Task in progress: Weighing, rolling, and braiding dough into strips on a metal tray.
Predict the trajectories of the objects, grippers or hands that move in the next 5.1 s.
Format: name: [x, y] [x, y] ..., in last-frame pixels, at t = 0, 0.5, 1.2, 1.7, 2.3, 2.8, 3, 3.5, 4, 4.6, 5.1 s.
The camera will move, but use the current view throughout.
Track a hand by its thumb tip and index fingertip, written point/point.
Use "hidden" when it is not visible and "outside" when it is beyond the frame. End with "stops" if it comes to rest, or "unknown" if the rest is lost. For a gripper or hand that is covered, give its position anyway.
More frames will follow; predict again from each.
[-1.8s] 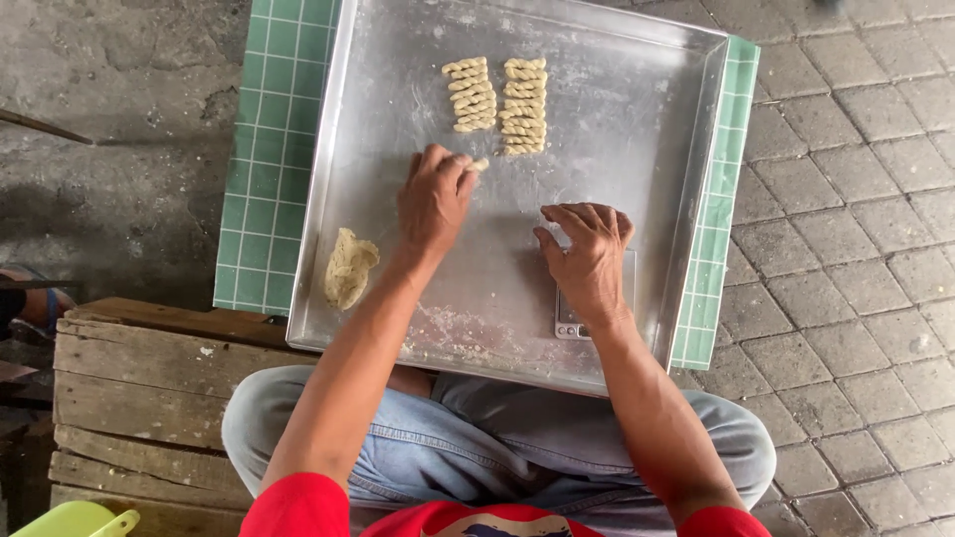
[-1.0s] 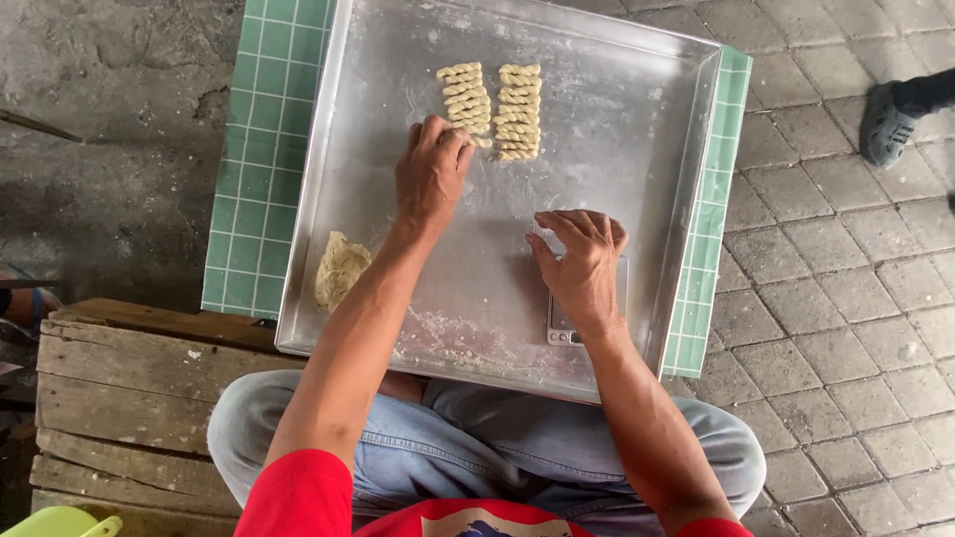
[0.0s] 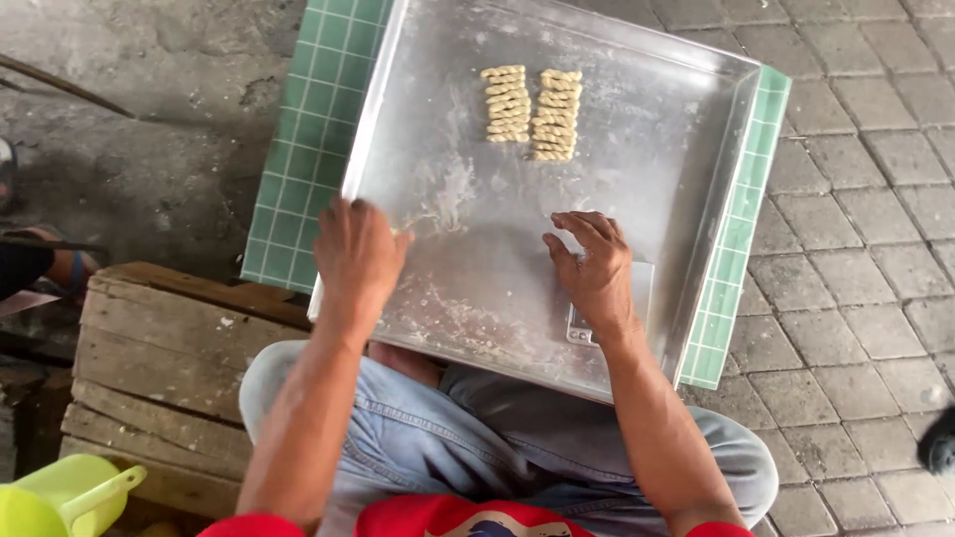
small dough piece: hidden hidden [426, 259] [608, 281] [547, 258] [558, 251] [552, 249] [555, 251] [558, 248] hidden hidden
left hand: [410, 235]/[370, 218] [388, 252]/[376, 239] [383, 252]/[378, 227] [510, 202]/[505, 169] [547, 254]/[544, 249] [551, 249]/[553, 254] [552, 248]/[550, 245] [551, 246]/[557, 252] [551, 245]/[553, 245] [575, 264]/[607, 256] [538, 272]/[569, 274]
right hand: [547, 236]/[552, 218] [407, 263]/[410, 240] [426, 265]/[428, 253] [619, 277]/[618, 268] [547, 263]/[550, 250] [549, 259]/[557, 246] [546, 257]/[552, 243] [551, 258]/[558, 241] [557, 255]/[563, 241] [572, 287]/[583, 204] [546, 333]/[559, 224]

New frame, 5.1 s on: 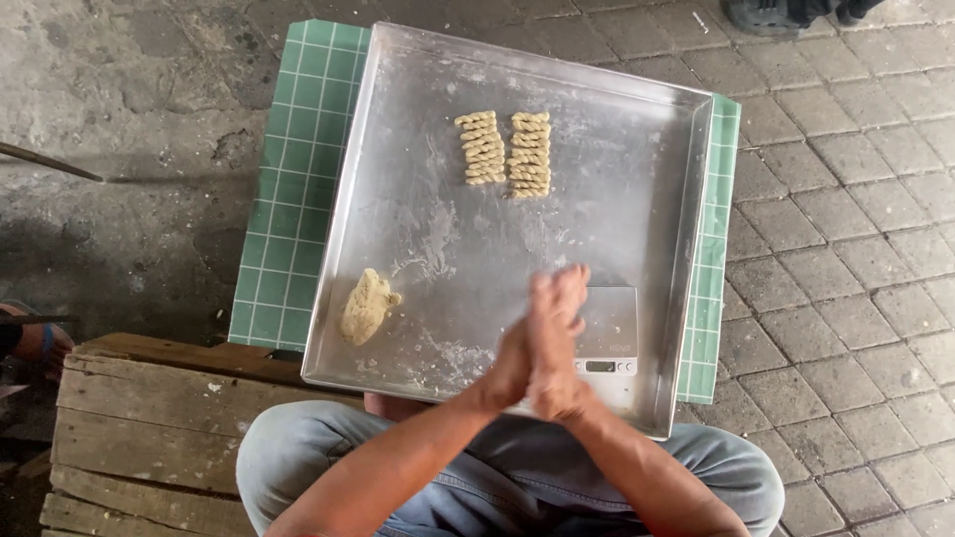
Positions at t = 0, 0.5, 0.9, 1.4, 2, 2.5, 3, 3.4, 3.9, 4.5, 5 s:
small dough piece: hidden hidden hidden [525, 279] [547, 268] [549, 269] [554, 280] [547, 273] [551, 275] hidden hidden
left hand: [529, 306]/[559, 304] [558, 315]/[566, 268] [566, 311]/[584, 293] [496, 244]/[524, 232] [540, 272]/[539, 259] [542, 271]/[543, 266] [555, 287]/[552, 264] [545, 278]/[539, 261] [550, 272]/[549, 270] [568, 288]/[598, 294] [453, 270]/[485, 220]
right hand: [549, 374]/[550, 265] [571, 349]/[567, 258] [610, 317]/[622, 240] [521, 291]/[526, 270] [546, 279]/[557, 270] [550, 275]/[556, 266] [566, 274]/[562, 278] [542, 284]/[549, 274] [544, 287]/[556, 271] [565, 339]/[565, 252] [516, 333]/[508, 283]

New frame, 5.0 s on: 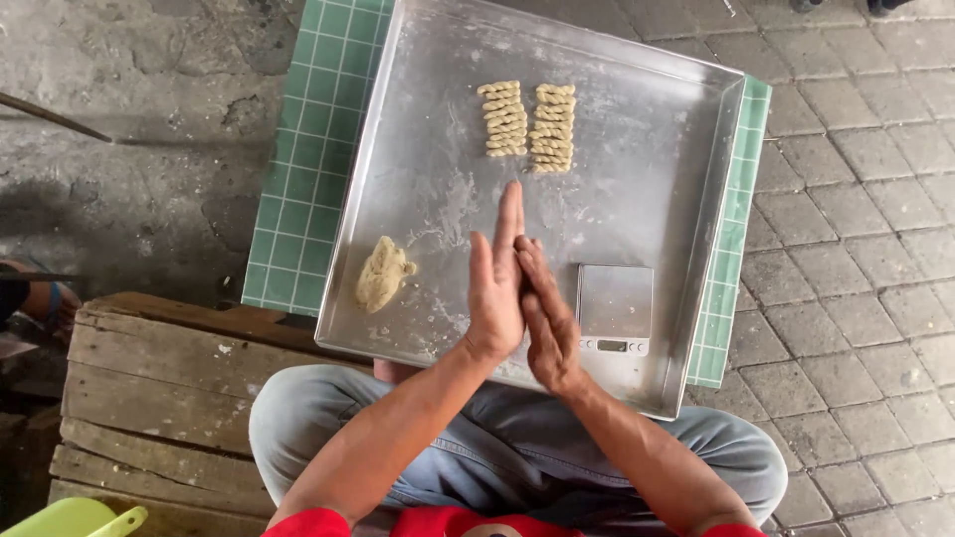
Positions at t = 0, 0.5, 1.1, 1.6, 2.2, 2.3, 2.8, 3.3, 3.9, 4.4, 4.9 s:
left hand: [474, 232]/[506, 184] [515, 231]/[529, 211] [493, 278]/[486, 241] [507, 246]/[459, 205] [503, 203]/[436, 161] [513, 232]/[447, 187] [503, 202]/[452, 159] [490, 156]/[423, 117] [513, 198]/[456, 153] [506, 173]/[432, 128] [539, 247]/[480, 194]
right hand: [534, 299]/[528, 250] [544, 282]/[534, 228] [659, 226]/[701, 202] [676, 244]/[735, 232] [700, 238]/[727, 224] [700, 238]/[725, 224] [701, 237]/[718, 218] stops

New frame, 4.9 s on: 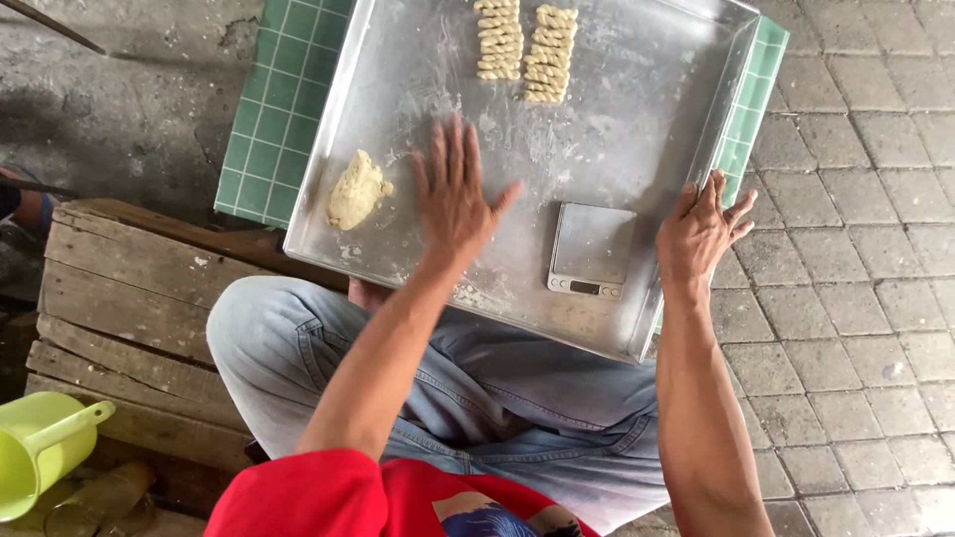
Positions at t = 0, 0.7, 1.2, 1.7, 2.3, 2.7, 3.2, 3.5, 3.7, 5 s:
small dough piece: hidden hidden hidden hidden hidden hidden [445, 139] [447, 141] [447, 148] [449, 192]
left hand: [521, 184]/[467, 124] [488, 131]/[426, 83] [470, 79]/[405, 25] [503, 156]/[450, 92] [490, 83]/[423, 27] [524, 164]/[470, 98] [446, 126]/[404, 59] [467, 167]/[428, 111] [452, 175]/[431, 122] [468, 252]/[438, 192]
right hand: [693, 188]/[711, 175] [694, 188]/[715, 174] [699, 192]/[717, 180] [695, 187]/[717, 178] [698, 194]/[715, 174] [694, 189]/[710, 173] [681, 177]/[730, 163] [460, 165]/[469, 109] [416, 165]/[430, 113] [444, 244]/[464, 193]

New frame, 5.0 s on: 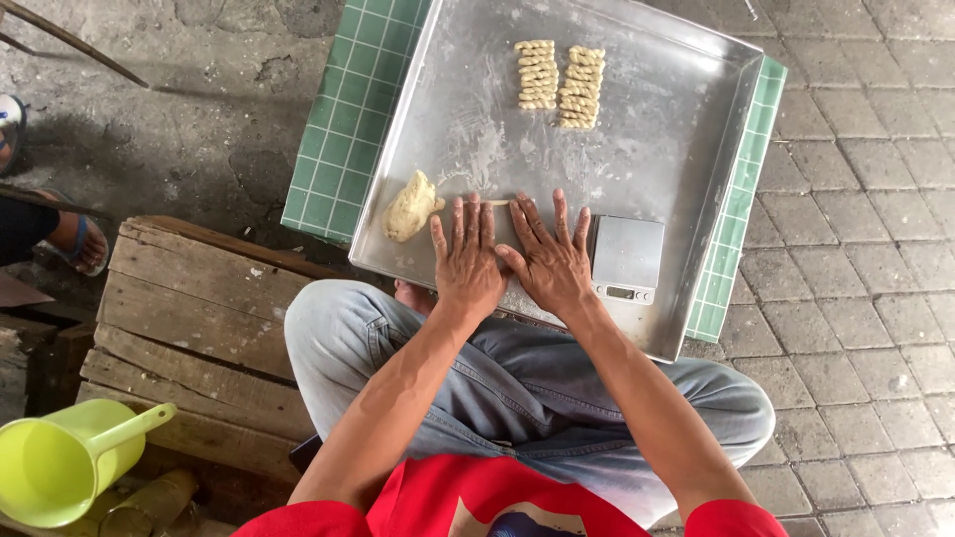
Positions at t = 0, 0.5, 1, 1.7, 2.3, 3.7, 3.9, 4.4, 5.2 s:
small dough piece: [500, 203] [503, 206] [509, 213] [518, 223] [516, 215] [543, 223] [548, 218] [553, 198] [566, 182]
left hand: [516, 258]/[488, 204] [484, 210]/[486, 198] [510, 210]/[505, 168] [524, 273]/[496, 223] [502, 220]/[501, 215] [547, 231]/[540, 226] [552, 223]/[549, 217] [553, 196]/[556, 189] [558, 179]/[551, 204]
right hand: [497, 249]/[513, 204] [518, 208]/[518, 198] [501, 202]/[517, 164] [521, 266]/[539, 228] [535, 217]/[539, 210] [553, 214]/[550, 220] [556, 211]/[560, 209] [559, 206]/[561, 200] [576, 194]/[573, 192]

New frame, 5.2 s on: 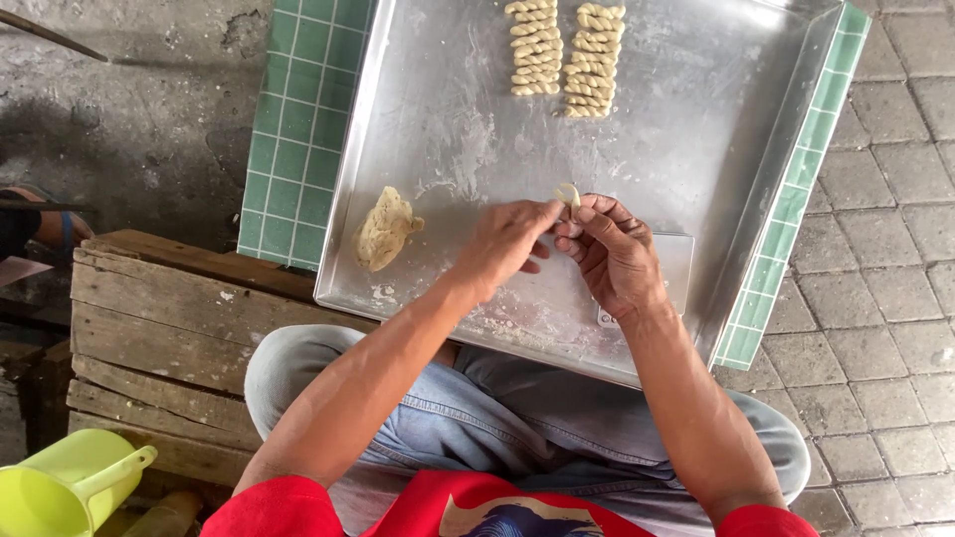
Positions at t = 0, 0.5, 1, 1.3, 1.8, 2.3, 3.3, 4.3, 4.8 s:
left hand: [557, 201]/[552, 222] [568, 205]/[562, 197] [564, 205]/[558, 190] [565, 206]/[571, 197] [558, 203]/[563, 195] [553, 200]/[559, 190] [558, 193]/[558, 184] [559, 190]/[555, 180] [554, 187]/[552, 176]
right hand: [581, 213]/[578, 209] [579, 209]/[575, 208] [587, 209]/[573, 215] [583, 212]/[573, 211] [558, 213]/[567, 197] [561, 209]/[567, 196] [562, 217]/[570, 189] [556, 221]/[563, 193] [566, 212]/[573, 197]

